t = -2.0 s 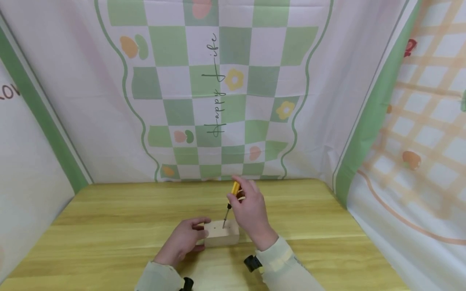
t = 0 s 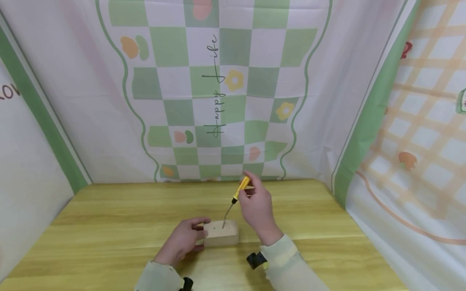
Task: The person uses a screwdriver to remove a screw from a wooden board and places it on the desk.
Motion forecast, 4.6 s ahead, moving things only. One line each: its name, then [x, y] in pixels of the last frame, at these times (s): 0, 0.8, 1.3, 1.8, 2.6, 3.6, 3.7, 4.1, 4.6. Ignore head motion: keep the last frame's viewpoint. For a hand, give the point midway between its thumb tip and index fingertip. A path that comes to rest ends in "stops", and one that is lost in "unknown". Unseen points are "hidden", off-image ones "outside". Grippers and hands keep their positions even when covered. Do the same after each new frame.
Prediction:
yellow-handled screwdriver: [237, 195] [288, 225] [286, 237] [284, 239] hidden [284, 236] stops
left hand: [219, 226] [219, 227] [219, 227] [219, 227] [219, 227] [219, 227] [219, 226] [219, 227] [226, 208]
right hand: [253, 180] [293, 210] [289, 223] [288, 225] [269, 202] [241, 227] stops

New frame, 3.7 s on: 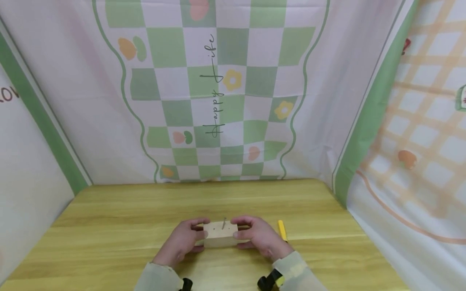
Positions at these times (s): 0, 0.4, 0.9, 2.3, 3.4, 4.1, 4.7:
small metal screw: [224, 224] [224, 224] [224, 224] [220, 216] [186, 211] hidden hidden
left hand: [219, 227] [219, 227] [225, 208] [238, 219] [204, 212] [178, 243] [179, 243]

